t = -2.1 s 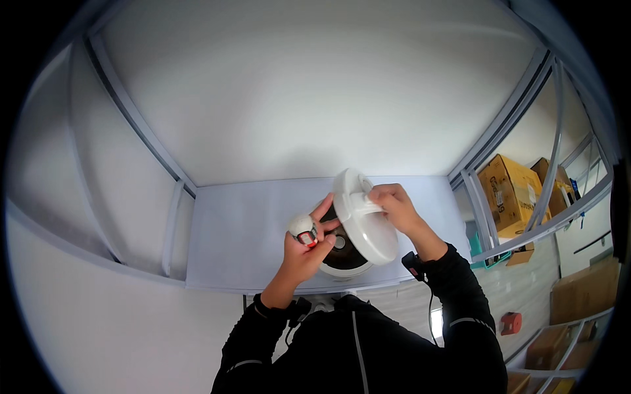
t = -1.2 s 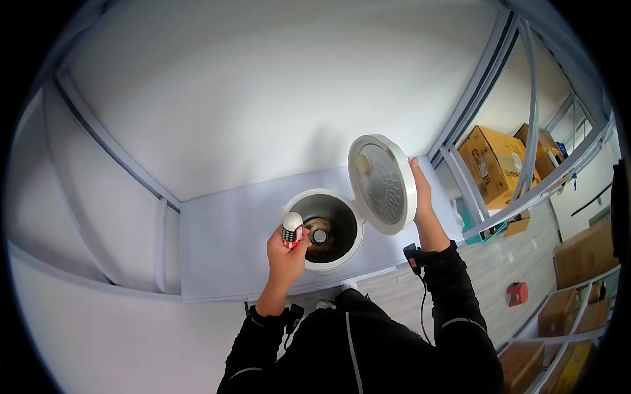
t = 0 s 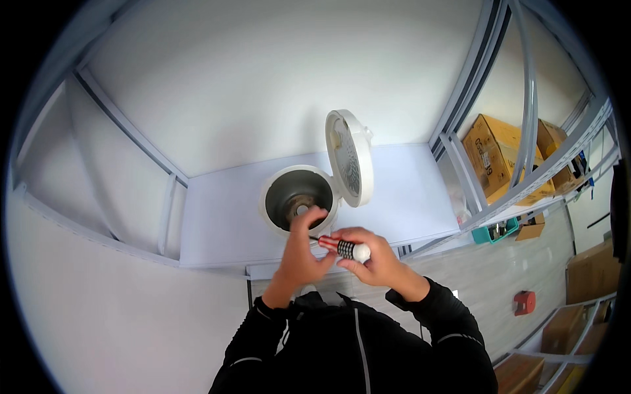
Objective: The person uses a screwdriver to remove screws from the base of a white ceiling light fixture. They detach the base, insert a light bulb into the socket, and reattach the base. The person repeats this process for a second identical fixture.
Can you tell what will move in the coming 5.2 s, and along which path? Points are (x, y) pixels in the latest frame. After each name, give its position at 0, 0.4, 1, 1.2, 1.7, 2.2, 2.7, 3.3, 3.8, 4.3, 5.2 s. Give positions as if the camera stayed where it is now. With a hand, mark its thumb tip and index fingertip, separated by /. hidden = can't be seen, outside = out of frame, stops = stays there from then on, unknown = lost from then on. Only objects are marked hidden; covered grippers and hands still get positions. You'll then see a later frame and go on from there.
red and white screwdriver: (337, 246) (320, 217) (312, 213) (309, 212) (308, 208) (395, 190) (373, 182) (297, 211) (339, 173) (344, 168) (346, 167)
white rice cooker lid cover: (352, 158) (352, 158) (352, 158) (352, 158) (352, 158) (352, 158) (335, 158) (297, 193) (298, 199) stops
white rice cooker body: (299, 202) (299, 202) (299, 202) (299, 202) (299, 202) (296, 199) (285, 195) (293, 215) (293, 215) (291, 211) (218, 181)
left hand: (333, 249)/(321, 213) (295, 240)/(282, 193) (295, 240)/(284, 201) (295, 242)/(286, 202) (293, 243)/(288, 212) (289, 222)/(286, 210) (311, 212)/(306, 195) (274, 215)/(256, 200) (279, 216)/(257, 198) (279, 213)/(257, 199) (288, 205)/(276, 194)
right hand: (338, 264)/(342, 234) (316, 230)/(328, 207) (306, 220)/(319, 207) (303, 219)/(317, 205) (303, 214)/(316, 198) (368, 201)/(367, 199) (346, 205)/(354, 201) (307, 242)/(300, 239) (329, 206)/(327, 199) (330, 190)/(337, 181) (331, 182)/(340, 175)

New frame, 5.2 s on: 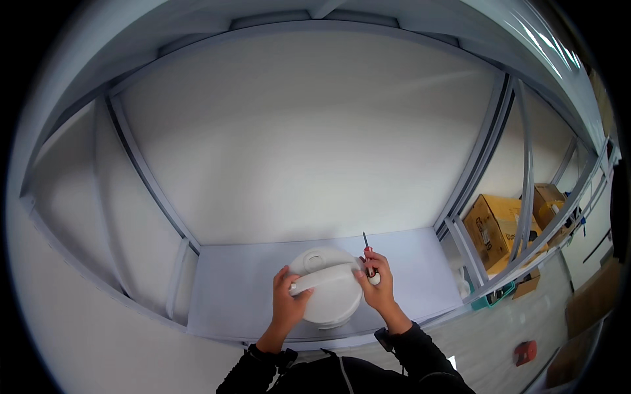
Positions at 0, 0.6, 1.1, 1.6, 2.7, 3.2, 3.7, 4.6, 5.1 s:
red and white screwdriver: (370, 258) (375, 243) (404, 267) (420, 272) (425, 295) (416, 293) (397, 296) stops
white rice cooker lid cover: (325, 284) (317, 280) (339, 273) (359, 276) (357, 295) (359, 296) (361, 291) stops
left hand: (310, 290)/(300, 279) (284, 287)/(299, 276) (310, 292)/(318, 280) (328, 291)/(334, 285) (335, 300)/(325, 297) (380, 304)/(375, 292) (376, 311)/(378, 304) stops
right hand: (355, 272)/(364, 265) (346, 274)/(363, 266) (388, 272)/(397, 266) (408, 280)/(428, 267) (418, 300)/(433, 282) (415, 302)/(430, 282) (396, 303)/(404, 285) (395, 297)/(403, 278) (405, 299)/(406, 285)

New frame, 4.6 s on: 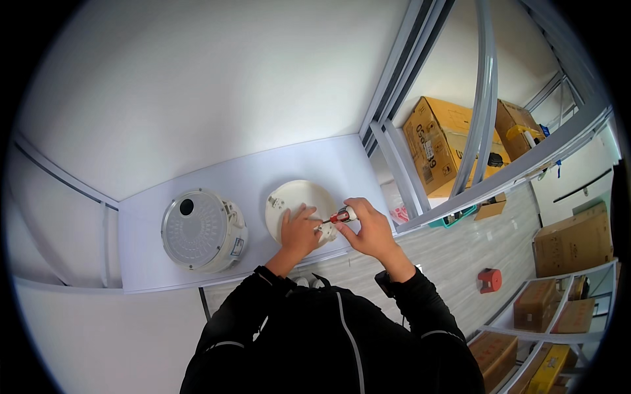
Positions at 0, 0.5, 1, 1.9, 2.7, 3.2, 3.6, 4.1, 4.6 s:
red and white screwdriver: (339, 217) (339, 216) (340, 221) (339, 214) (344, 214) (354, 200) (391, 191) (417, 213) (401, 204)
left hand: (318, 235)/(321, 226) (318, 233)/(321, 226) (321, 232)/(322, 225) (324, 226)/(322, 224) (324, 224)/(322, 220) (323, 217)/(321, 211) (347, 217)/(347, 213) (350, 208)/(348, 210) (341, 211)/(341, 201)
right hand: (340, 223)/(347, 201) (351, 222)/(349, 206) (335, 222)/(343, 207) (345, 217)/(347, 202) (346, 216)/(347, 199) (355, 205)/(358, 186) (392, 198)/(404, 182) (416, 222)/(429, 208) (400, 214)/(413, 197)

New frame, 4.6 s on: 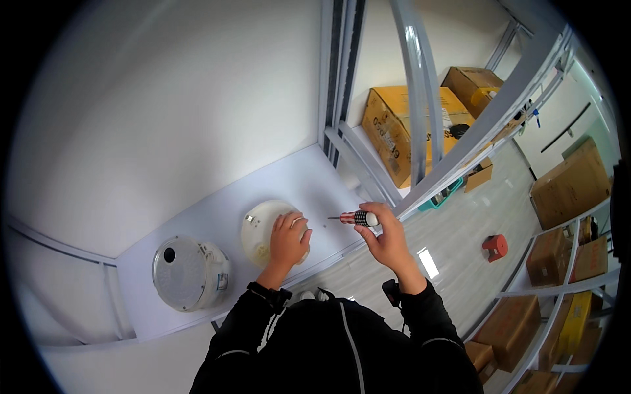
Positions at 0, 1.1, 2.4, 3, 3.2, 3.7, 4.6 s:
red and white screwdriver: (353, 218) (313, 234) (312, 235) (314, 238) (312, 241) (315, 237) (316, 236)
left hand: (309, 232)/(307, 223) (299, 249)/(299, 240) (300, 247)/(301, 239) (300, 246)/(301, 240) (300, 247)/(301, 241) (300, 245)/(302, 239) (304, 244)/(303, 237)
right hand: (356, 227)/(363, 207) (316, 241)/(315, 222) (316, 239)/(314, 225) (317, 242)/(321, 226) (310, 243)/(313, 229) (316, 239)/(318, 219) (311, 238)/(312, 213)

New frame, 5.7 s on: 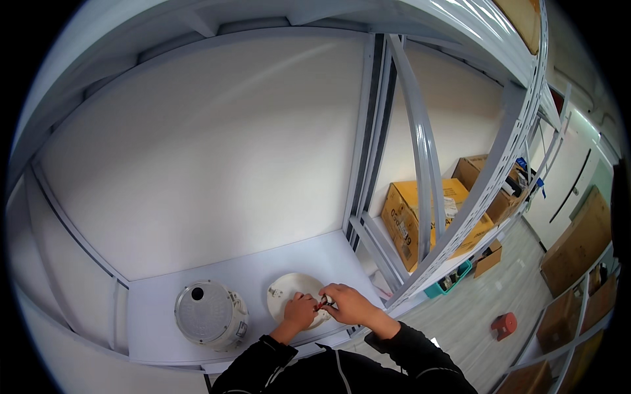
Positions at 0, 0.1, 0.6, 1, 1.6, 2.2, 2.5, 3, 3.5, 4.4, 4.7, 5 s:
red and white screwdriver: (322, 302) (323, 302) (328, 296) (340, 287) (372, 287) (373, 289) (353, 286) (340, 287) (346, 289) (325, 304) stops
left hand: (315, 314)/(315, 309) (316, 314)/(315, 308) (316, 311)/(313, 309) (320, 308)/(314, 306) (337, 301)/(338, 300) (327, 299)/(331, 293) (289, 306)/(294, 299) (303, 324)/(293, 305) (305, 318)/(292, 300) (315, 332)/(310, 314) stops
right hand: (325, 307)/(321, 294) (325, 307)/(322, 294) (334, 301)/(331, 287) (346, 293)/(346, 277) (377, 296)/(381, 282) (379, 299)/(384, 285) (360, 293)/(362, 280) (347, 293)/(348, 280) (352, 296)/(354, 281) (329, 308)/(328, 296) (329, 308)/(328, 295) (324, 308)/(327, 293)

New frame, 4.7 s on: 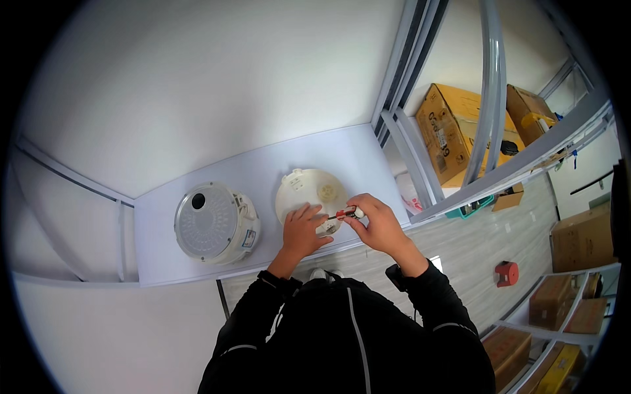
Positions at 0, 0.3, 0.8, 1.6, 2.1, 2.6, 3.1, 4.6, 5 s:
red and white screwdriver: (344, 214) (343, 212) (340, 212) (341, 215) (345, 214) (344, 215) (347, 212) (419, 215) (405, 206)
left hand: (329, 240)/(327, 218) (330, 239)/(327, 218) (333, 238)/(329, 217) (331, 228)/(330, 220) (331, 228)/(331, 221) (332, 226)/(332, 221) (333, 225)/(331, 223) (360, 213)/(361, 211) (346, 218)/(342, 210)
right hand: (348, 219)/(349, 204) (342, 218)/(348, 201) (338, 216)/(341, 200) (336, 213)/(344, 199) (355, 216)/(355, 201) (345, 216)/(345, 203) (347, 210)/(349, 196) (426, 213)/(434, 205) (410, 206)/(419, 196)

